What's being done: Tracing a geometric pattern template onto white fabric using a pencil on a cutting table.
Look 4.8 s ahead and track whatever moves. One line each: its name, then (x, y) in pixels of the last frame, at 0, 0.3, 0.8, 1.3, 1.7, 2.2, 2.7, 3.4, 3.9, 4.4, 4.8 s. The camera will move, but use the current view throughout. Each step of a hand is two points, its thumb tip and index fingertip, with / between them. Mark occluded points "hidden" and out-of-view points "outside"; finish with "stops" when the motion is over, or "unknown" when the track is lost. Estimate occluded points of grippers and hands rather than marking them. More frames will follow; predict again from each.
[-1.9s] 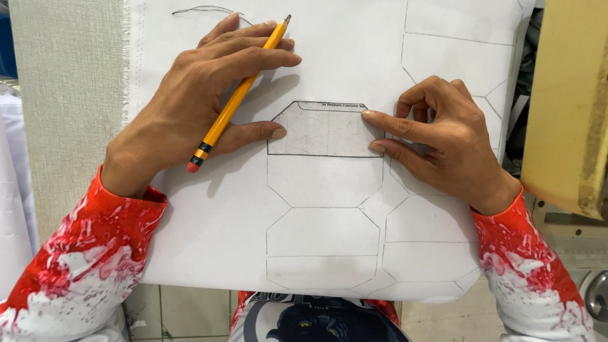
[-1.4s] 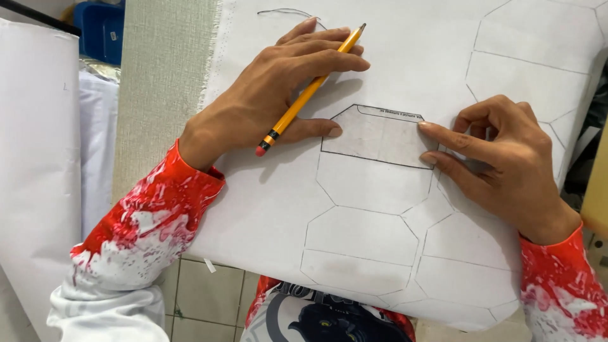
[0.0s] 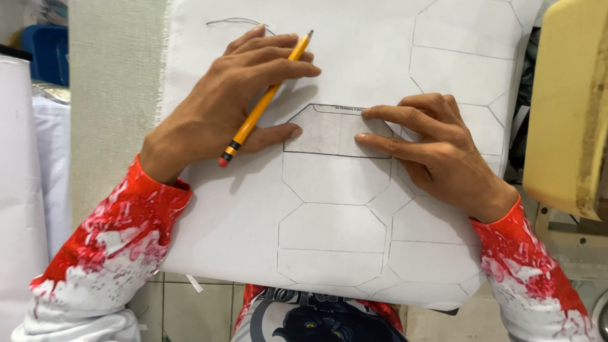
yellow pencil: (266, 98) (310, 149) (326, 171) (346, 195) (494, 78) (490, 130) (467, 138) (488, 164) (462, 148) (473, 155) (483, 175)
left hand: (304, 128)/(317, 74) (344, 161)/(359, 122) (332, 146)/(369, 131) (330, 152)/(356, 147) (318, 147)/(370, 146) (320, 146)/(371, 145) (318, 144)/(371, 145) (330, 148)/(370, 144) (315, 142)/(370, 143) (307, 142)/(373, 143) (319, 143)/(373, 142)
right hand: (399, 127)/(358, 136) (395, 130)/(358, 136) (390, 140)/(366, 138) (375, 174)/(373, 165) (458, 150)/(453, 135) (413, 110)/(426, 113) (400, 118)/(404, 114) (416, 135)/(419, 137) (398, 126)/(404, 114) (409, 127)/(410, 126) (419, 141)/(417, 141)

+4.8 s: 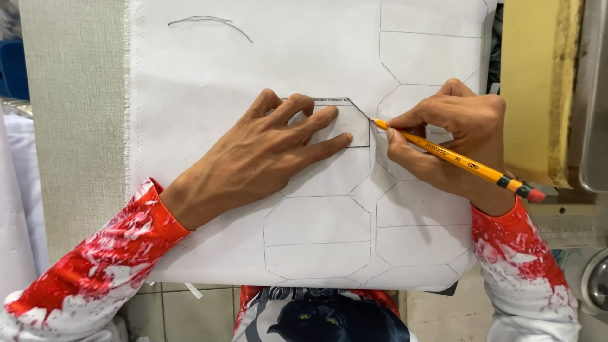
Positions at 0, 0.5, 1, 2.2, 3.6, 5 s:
yellow pencil: (456, 159) (458, 167) (474, 147) (399, 137) (457, 82) (287, 57)
left hand: (295, 140)/(347, 134) (315, 146)/(344, 136) (316, 146)/(342, 136) (316, 144)/(346, 134) (380, 206)/(343, 139) (380, 204)/(345, 141)
right hand: (393, 129)/(390, 130) (395, 137)/(395, 142) (393, 135)/(397, 142) (356, 123)/(356, 119) (374, 79)/(352, 62) (241, 105)/(268, 109)

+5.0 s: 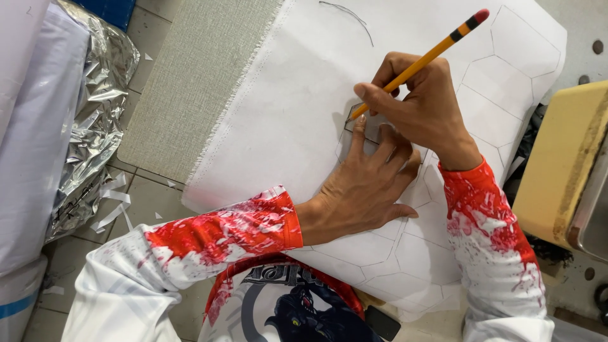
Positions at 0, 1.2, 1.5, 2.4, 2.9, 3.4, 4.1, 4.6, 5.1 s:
yellow pencil: (418, 65) (422, 50) (417, 58) (431, 51) (445, 55) (466, 61) (510, 125) (484, 132) (515, 133)
paper pattern template: (382, 125) (382, 125) (382, 125) (382, 125) (382, 125) (382, 125) (382, 125) (370, 125) (358, 42)
black thread: (351, 14) (351, 14) (351, 14) (351, 14) (351, 14) (351, 14) (351, 14) (351, 14) (375, 25)
left hand: (416, 212)/(412, 150) (414, 213)/(412, 148) (415, 214)/(411, 148) (415, 213)/(411, 147) (414, 213)/(409, 149) (412, 213)/(407, 151) (414, 214)/(414, 148) (394, 210)/(391, 159) (394, 51)/(373, 26)
right hand: (355, 86)/(377, 97) (361, 69)/(383, 82) (357, 76)/(378, 89) (373, 64)/(392, 79) (383, 63)/(399, 81) (400, 62)/(414, 82) (450, 103)/(464, 122) (457, 114)/(450, 102) (507, 115)/(504, 89)

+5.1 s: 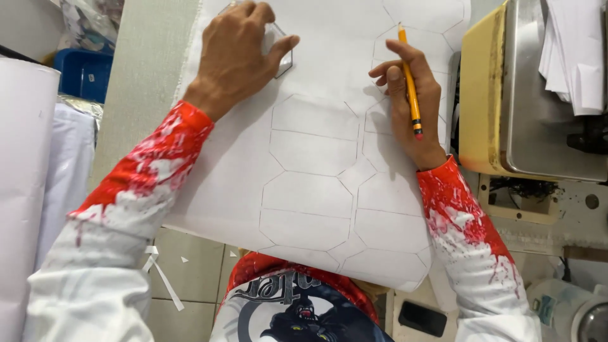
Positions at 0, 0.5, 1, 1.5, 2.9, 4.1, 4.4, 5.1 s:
yellow pencil: (410, 81) (414, 70) (398, 92) (377, 87) (374, 89) stops
paper pattern template: (275, 49) (304, 29) (323, 70) (327, 75) stops
black thread: (272, 31) (295, 34) (318, 36) stops
left hand: (296, 46)/(269, 32) (290, 48)/(295, 25) (292, 58)/(310, 52) (303, 60)/(306, 53) (300, 69)/(304, 51) stops
right hand: (391, 66)/(387, 46) (400, 60)/(399, 34) (373, 84)/(367, 69) (351, 80)/(354, 64) (350, 85)/(355, 63) (345, 88)/(355, 67) stops

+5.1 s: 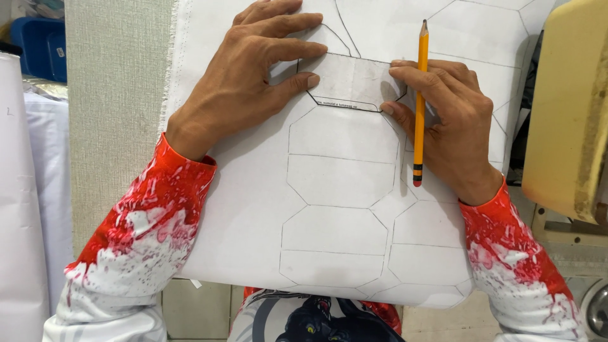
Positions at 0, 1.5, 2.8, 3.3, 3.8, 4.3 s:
yellow pencil: (421, 103) (421, 103) (421, 100) (421, 101) (419, 103) (506, 106)
left hand: (321, 79)/(326, 51) (323, 94)/(325, 56) (320, 92)/(333, 62) (348, 112)/(373, 96) (377, 130)/(373, 94) (389, 157)/(391, 96)
right hand: (382, 100)/(396, 72) (382, 100)/(395, 75) (383, 94)/(395, 75) (383, 95)/(396, 74) (382, 98)/(394, 74) (463, 70)/(447, 52)

